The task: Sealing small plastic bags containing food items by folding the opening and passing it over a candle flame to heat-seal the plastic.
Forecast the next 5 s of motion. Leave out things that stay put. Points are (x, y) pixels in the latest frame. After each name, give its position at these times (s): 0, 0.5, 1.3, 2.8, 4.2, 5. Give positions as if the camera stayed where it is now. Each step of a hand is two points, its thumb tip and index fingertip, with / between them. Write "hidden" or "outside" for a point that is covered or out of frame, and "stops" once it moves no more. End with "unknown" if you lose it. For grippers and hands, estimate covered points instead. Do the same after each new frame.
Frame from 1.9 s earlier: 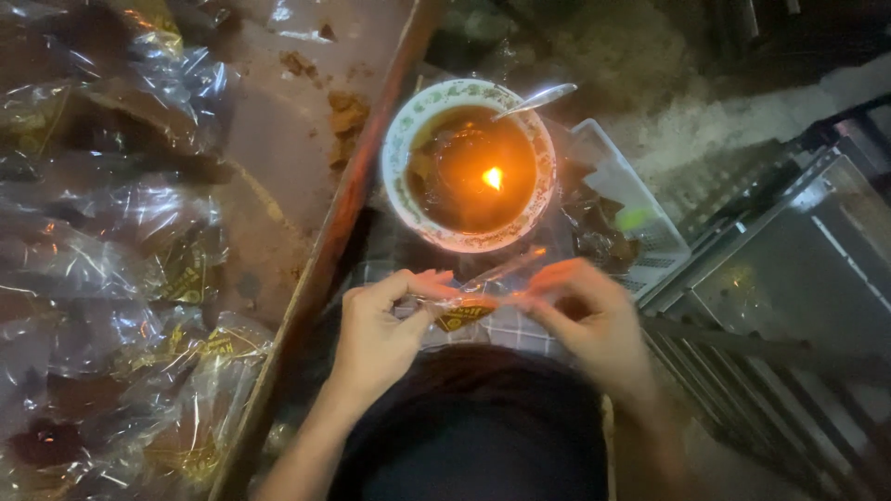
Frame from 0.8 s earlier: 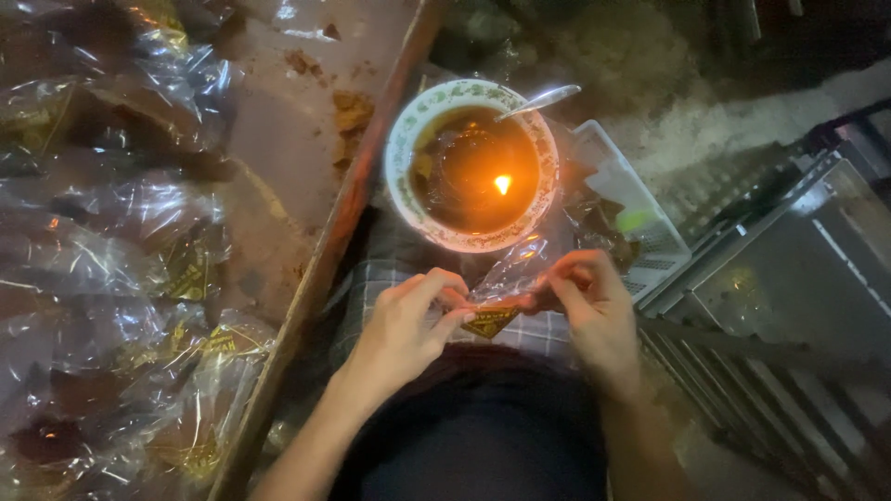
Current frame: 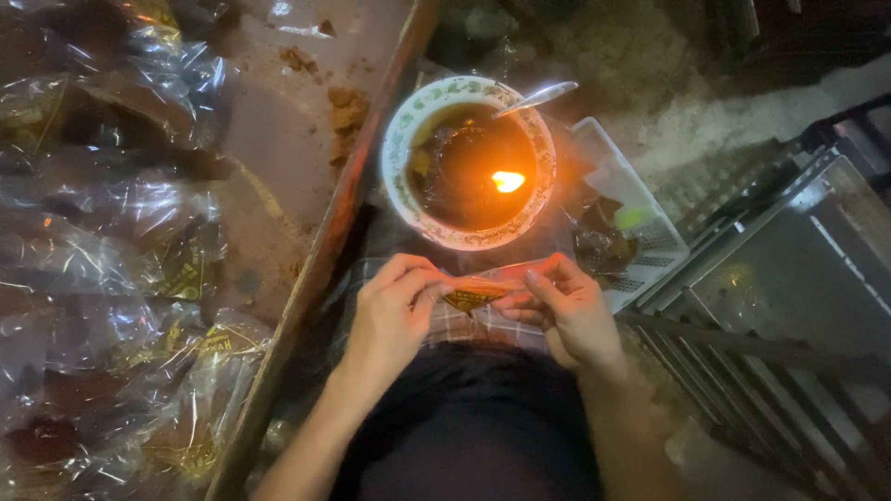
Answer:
clear plastic snack bag with yellow label: (475, 292) (471, 279) (483, 299) (509, 290) (506, 316) (511, 324)
left hand: (449, 281)/(446, 290) (439, 274)/(437, 276) (488, 307)/(478, 262) (534, 302)/(524, 301) (506, 348)/(530, 290) (498, 351)/(537, 282)
right hand: (524, 272)/(529, 281) (509, 279)/(518, 258) (505, 290)/(520, 282) (532, 291)/(538, 272) (523, 324)/(543, 325) (523, 314)/(530, 297)

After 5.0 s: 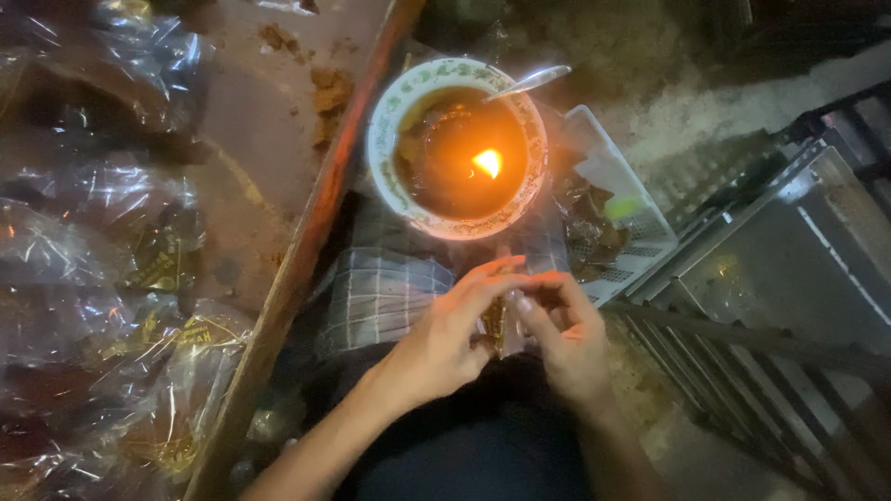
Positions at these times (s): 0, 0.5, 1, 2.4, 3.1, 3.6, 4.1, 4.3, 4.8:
clear plastic snack bag with yellow label: (500, 315) (608, 252) hidden hidden hidden hidden hidden hidden hidden
clear plastic snack bag with yellow label: hidden hidden hidden (476, 304) (479, 299) (462, 286) (453, 279) (473, 282) (485, 282)
left hand: (487, 342)/(527, 272) (402, 257)/(408, 225) (183, 203)/(147, 166) (462, 287)/(464, 298) (463, 297)/(458, 298) (436, 281)/(421, 300) (417, 254)/(401, 255) (454, 289)/(460, 259) (505, 289)/(497, 258)
right hand: (513, 305)/(520, 287) (614, 269)/(633, 263) (608, 268)/(617, 264) (520, 285)/(536, 272) (515, 282)/(531, 244) (485, 301)/(494, 289) (492, 285)/(511, 304) (487, 285)/(510, 305) (529, 302)/(555, 316)

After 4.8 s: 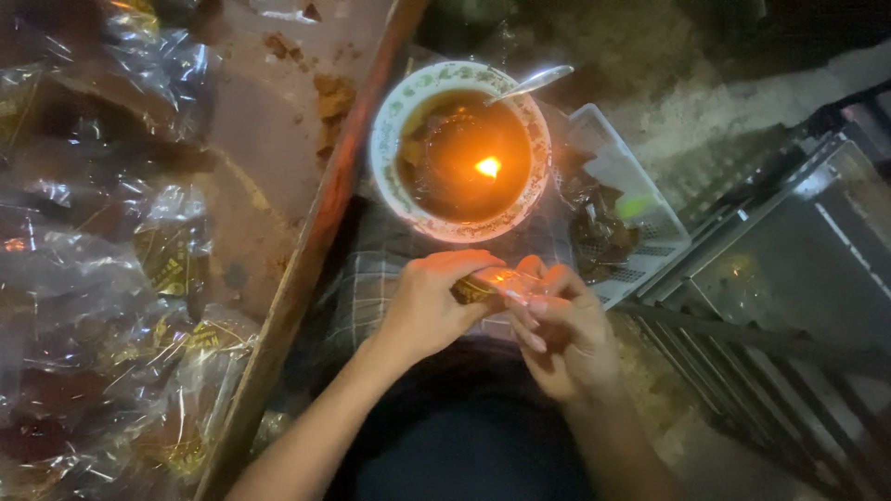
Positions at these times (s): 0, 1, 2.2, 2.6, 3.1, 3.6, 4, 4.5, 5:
clear plastic snack bag with yellow label: (486, 287) (480, 230) (479, 308) (493, 323) (526, 380) hidden hidden hidden hidden
clear plastic snack bag with yellow label: hidden hidden hidden hidden hidden hidden hidden (432, 316) (470, 361)
left hand: (506, 293)/(498, 262) (514, 229)/(506, 246) (504, 354)/(493, 264) (486, 336)/(507, 275) (505, 354)/(547, 304) (186, 179)/(140, 127) (13, 211)/(1, 166) (407, 266)/(420, 271) (468, 342)/(487, 298)
right hand: (530, 307)/(556, 321) (567, 314)/(579, 328) (479, 343)/(499, 340) (521, 304)/(544, 290) (503, 340)/(510, 326) (648, 269)/(654, 272) (615, 273)/(616, 277) (446, 370)/(468, 284) (492, 360)/(478, 354)

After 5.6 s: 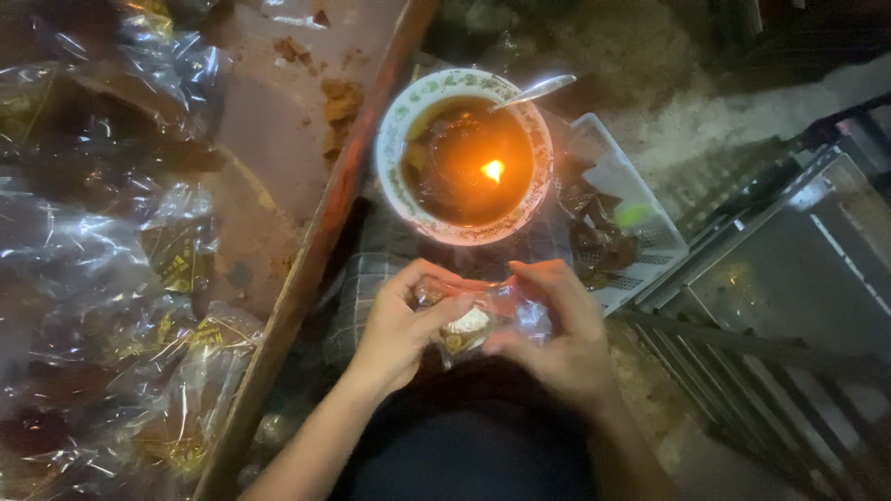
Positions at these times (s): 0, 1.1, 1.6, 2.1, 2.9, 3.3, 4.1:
clear plastic snack bag with yellow label: (473, 320) (492, 312) (503, 288) (478, 274) (495, 294) (477, 254) (484, 232)
left hand: (484, 295)/(465, 274) (463, 300)/(483, 301) (470, 292)/(466, 292) (446, 268)/(440, 278) (496, 296)/(491, 262) (509, 269)/(500, 280) (513, 233)/(516, 246)
right hand: (488, 362)/(516, 265) (528, 329)/(546, 265) (575, 279)/(592, 266) (506, 287)/(516, 279) (518, 306)/(539, 328) (599, 294)/(609, 319) (582, 293)/(589, 313)

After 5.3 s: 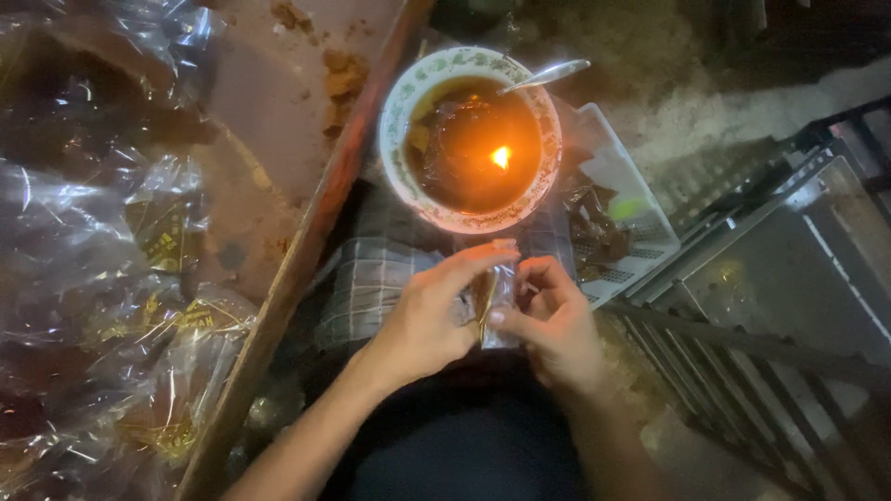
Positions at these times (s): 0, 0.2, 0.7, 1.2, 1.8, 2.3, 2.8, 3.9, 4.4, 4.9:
clear plastic snack bag with yellow label: (493, 298) (500, 307) (606, 274) hidden hidden hidden hidden hidden hidden hidden
clear plastic snack bag with yellow label: hidden hidden hidden hidden (314, 294) (464, 326) (483, 334) (497, 325) (496, 329) (500, 337)
left hand: (495, 319)/(506, 246) (479, 323)/(513, 263) (387, 249)/(398, 211) (155, 182)/(165, 172) (238, 175)/(227, 175) (475, 262)/(469, 251) (472, 326)/(476, 253) (486, 299)/(480, 270) (501, 318)/(503, 291) (530, 369)/(524, 343)
right hand: (487, 315)/(514, 288) (504, 289)/(525, 271) (577, 274)/(587, 269) (627, 264)/(631, 259) (500, 309)/(507, 276) (485, 300)/(485, 306) (538, 315)/(520, 307) (532, 269)/(527, 268) (510, 277)/(522, 256) (539, 260)/(532, 274)

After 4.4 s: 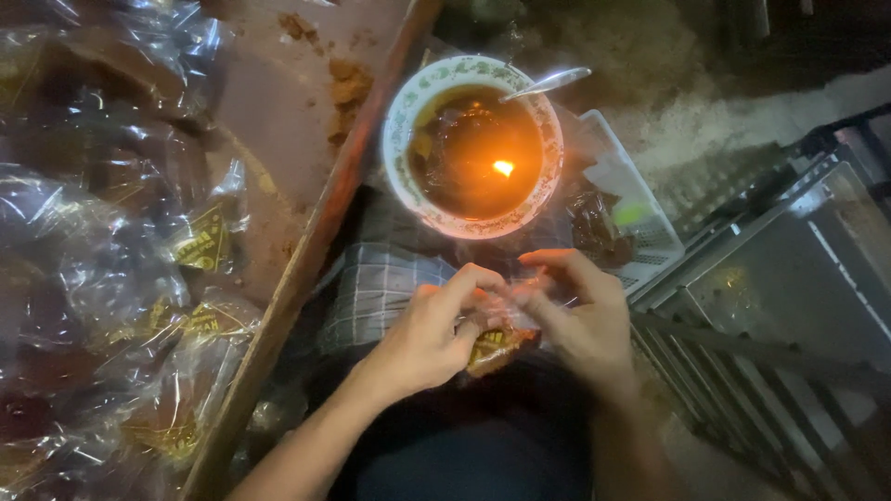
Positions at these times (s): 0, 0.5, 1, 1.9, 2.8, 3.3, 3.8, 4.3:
clear plastic snack bag with yellow label: (498, 334) (502, 341) (494, 288) (518, 308) (498, 298) (498, 283) (485, 274) (485, 262)
left hand: (503, 322)/(505, 296) (532, 374)/(527, 348) (495, 315)/(485, 261) (490, 297)/(485, 290) (476, 290)/(474, 289) (463, 280)/(468, 285) (447, 265)/(454, 272) (440, 250)/(443, 258)
right hand: (512, 282)/(524, 261) (541, 265)/(535, 279) (534, 297)/(538, 301) (554, 288)/(550, 292) (526, 295)/(527, 277) (576, 261)/(596, 241) (512, 281)/(520, 272) (553, 254)/(560, 240)

